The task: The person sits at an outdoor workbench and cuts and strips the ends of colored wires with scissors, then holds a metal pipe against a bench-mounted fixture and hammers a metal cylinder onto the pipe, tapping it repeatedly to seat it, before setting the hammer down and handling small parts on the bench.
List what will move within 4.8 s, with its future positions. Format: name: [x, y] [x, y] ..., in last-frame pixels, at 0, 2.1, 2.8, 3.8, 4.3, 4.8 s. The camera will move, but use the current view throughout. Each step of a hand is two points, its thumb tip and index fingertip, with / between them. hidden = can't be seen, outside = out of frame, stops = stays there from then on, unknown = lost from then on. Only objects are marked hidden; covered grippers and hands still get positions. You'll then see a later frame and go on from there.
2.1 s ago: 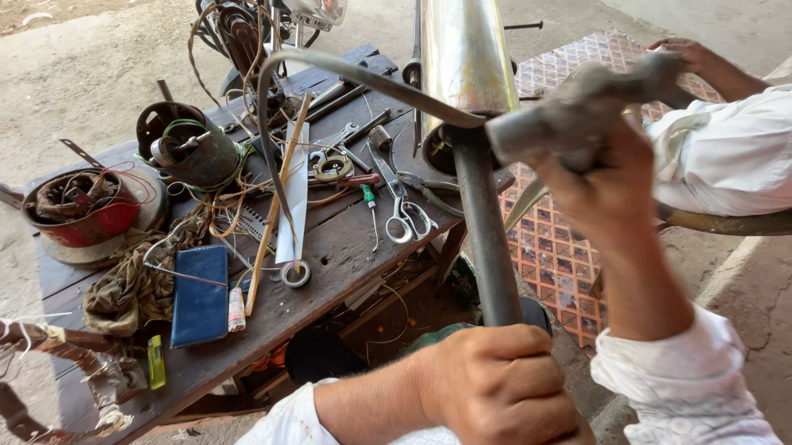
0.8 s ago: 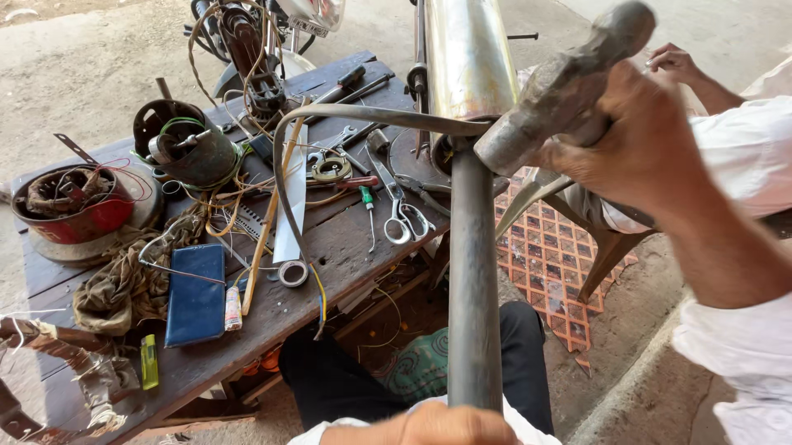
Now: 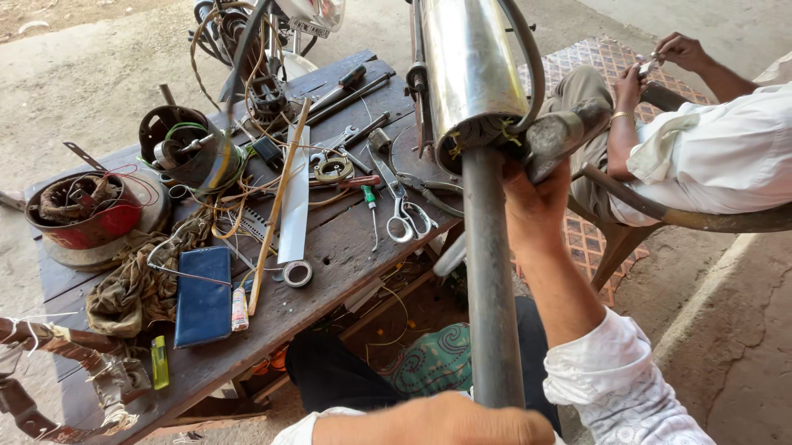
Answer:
ball-peen hammer: [544, 151] [582, 190] [576, 140] [682, 31] [534, 120] [613, 108]
dark grey metal pipe: [491, 297] [491, 287] [512, 277] [500, 274] stops
shiny steel cylinder (motor casing with windings): [473, 77] [489, 69] stops
left hand: outside outside [609, 427]/[592, 415] [560, 432]/[557, 420] unknown
right hand: [504, 162]/[518, 136] [532, 182]/[549, 181] [580, 167]/[586, 126] [621, 119]/[642, 70] [525, 140]/[531, 67] [579, 127]/[584, 118]

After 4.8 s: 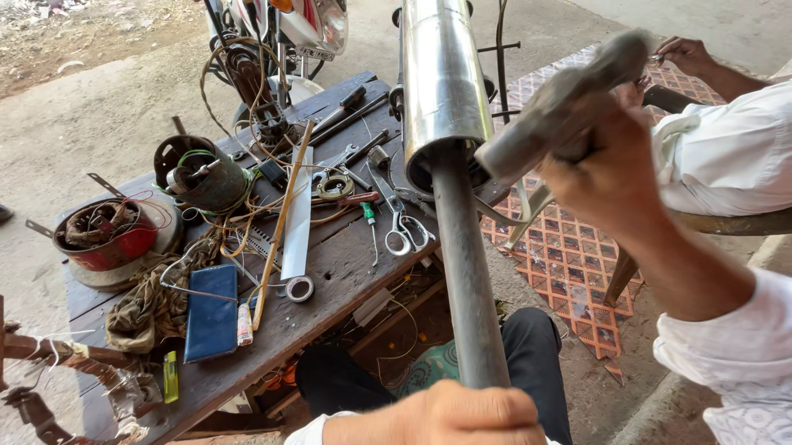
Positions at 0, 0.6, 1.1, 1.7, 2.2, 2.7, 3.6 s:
ball-peen hammer: [572, 121] [539, 134] [528, 135] [511, 174] [658, 161] [480, 342] [381, 223]
dark grey metal pipe: [470, 290] [460, 298] [481, 303] [527, 290] [451, 321] [321, 381] [380, 387]
left hand: [511, 442]/[520, 434] [529, 416]/[519, 421] [567, 430]/[545, 429] [630, 422]/[637, 425] outside [366, 427]/[349, 400] [412, 391]/[398, 393]
right hand: [542, 141]/[544, 132] [554, 151]/[565, 129] [558, 127]/[552, 103] [549, 139]/[544, 133] [579, 186]/[556, 173] [471, 361]/[475, 339] [362, 233]/[362, 232]

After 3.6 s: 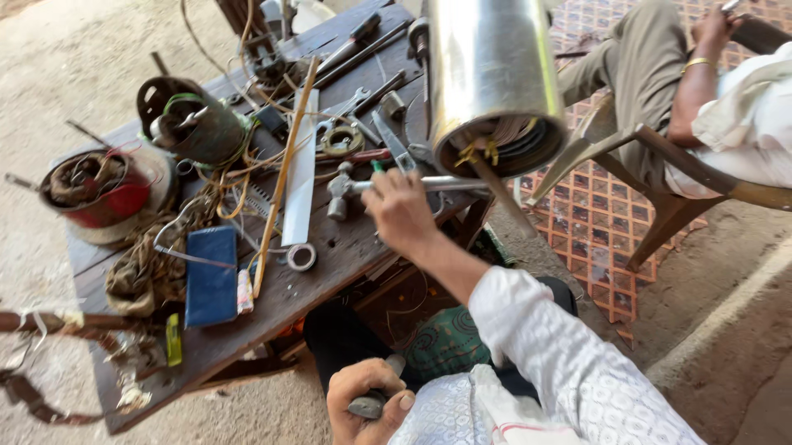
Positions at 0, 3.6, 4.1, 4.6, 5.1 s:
ball-peen hammer: [390, 187] [402, 192] [402, 192] [402, 187] [485, 240]
dark grey metal pipe: [377, 386] [369, 396] [406, 390] [437, 358] [529, 274]
shiny steel cylinder (motor casing with windings): [493, 74] [467, 56] [529, 45] stops
left hand: [412, 394]/[397, 391] [405, 396]/[394, 401] [458, 435]/[438, 421] outside [553, 419]/[544, 427]
right hand: [366, 203]/[366, 203] [500, 63]/[499, 15] [550, 161]/[555, 157] [416, 195]/[432, 178] [489, 269]/[496, 255]

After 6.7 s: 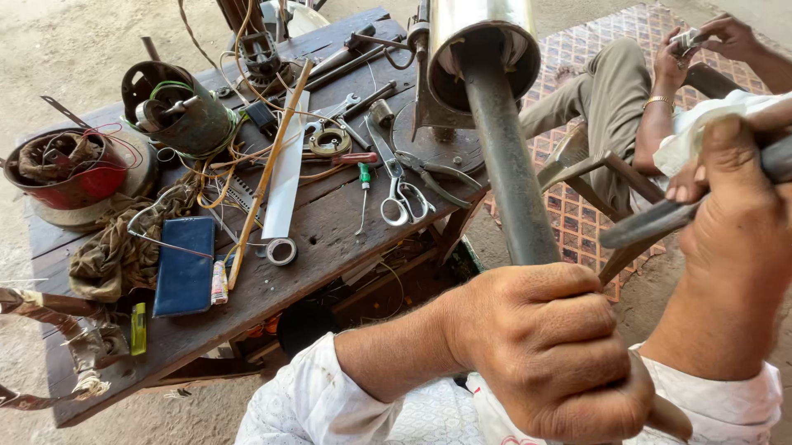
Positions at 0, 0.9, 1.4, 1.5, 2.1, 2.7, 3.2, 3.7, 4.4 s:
ball-peen hammer: [749, 173] [534, 25] [574, 58] [641, 48] [613, 81] [542, 43] [558, 61] [710, 59] [592, 100]
dark grey metal pipe: [526, 222] [506, 270] [510, 249] [506, 237] [499, 243] [495, 260] [500, 240] [508, 234] [464, 314]
shiny steel cylinder (motor casing with windings): [483, 43] [467, 54] [475, 40] [475, 36] [475, 36] [473, 50] [481, 35] [483, 43] [494, 42]
left hand: [660, 393]/[604, 370] [521, 424]/[550, 426] [536, 427]/[539, 414] [556, 407]/[542, 395] [580, 408]/[551, 391] [514, 406]/[523, 411] [577, 392]/[541, 374] [596, 375]/[567, 361] outside
right hand: [698, 120]/[700, 150] [524, 46]/[562, 58] [534, 82]/[556, 74] [581, 71]/[607, 59] [586, 103]/[618, 77] [536, 50]/[557, 40] [513, 77]/[524, 70] [619, 84]/[635, 98] [523, 97]/[549, 82]

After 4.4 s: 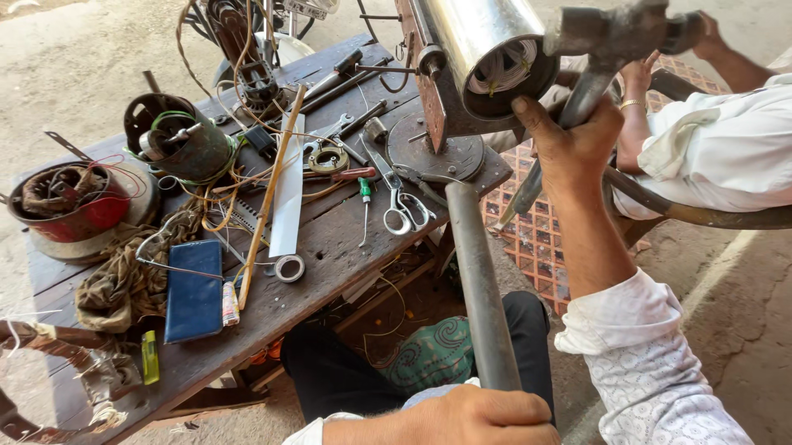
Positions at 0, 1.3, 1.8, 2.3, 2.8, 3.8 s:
ball-peen hammer: [588, 93] [552, 56] [606, 17] [616, 86] [535, 70] [635, 67]
dark grey metal pipe: [485, 303] [519, 265] [572, 215] [560, 220] [516, 256] [539, 237]
shiny steel cylinder (motor casing with windings): [493, 49] [494, 47] [525, 36] [525, 36] [505, 20] [510, 58]
left hand: outside [561, 434]/[581, 428] [708, 324]/[672, 302] [681, 331]/[648, 316] [542, 367]/[571, 378] [651, 347]/[610, 326]
right hand: [521, 98]/[542, 84] [537, 61]/[546, 44] [585, 40]/[612, 24] [599, 96]/[628, 75] [522, 81]/[537, 53] [622, 92]/[652, 76]

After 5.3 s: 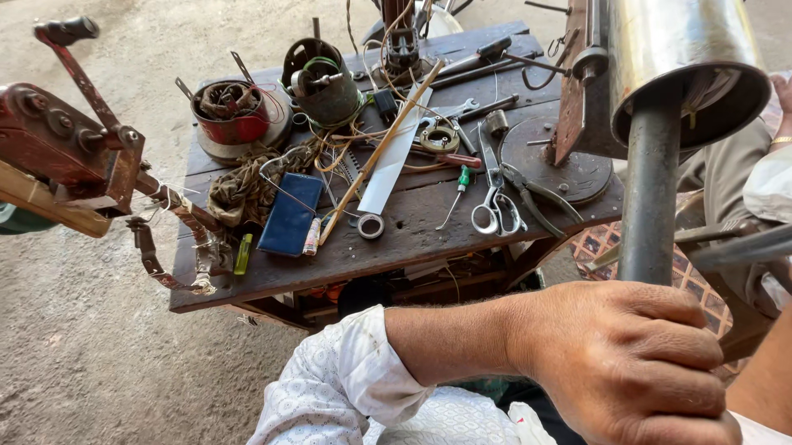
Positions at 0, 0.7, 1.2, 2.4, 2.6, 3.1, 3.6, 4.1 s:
ball-peen hammer: [749, 250] [720, 267] [779, 297] [579, 296] [526, 298] [488, 197] [490, 191] [498, 190]
dark grey metal pipe: [647, 247] [615, 301] [625, 290] [496, 321] [448, 318] [404, 310] [425, 213] [386, 173]
left hand: [710, 433]/[708, 413] outside outside outside outside/[491, 415] [457, 408]/[435, 398] [475, 294]/[453, 282] [389, 235]/[409, 202]
right hand: [716, 157]/[739, 136] [667, 261]/[696, 303] [711, 269]/[733, 274] [563, 306]/[584, 300] [493, 293]/[515, 277] [458, 204]/[456, 193] [459, 202]/[461, 184] [459, 204]/[464, 183]

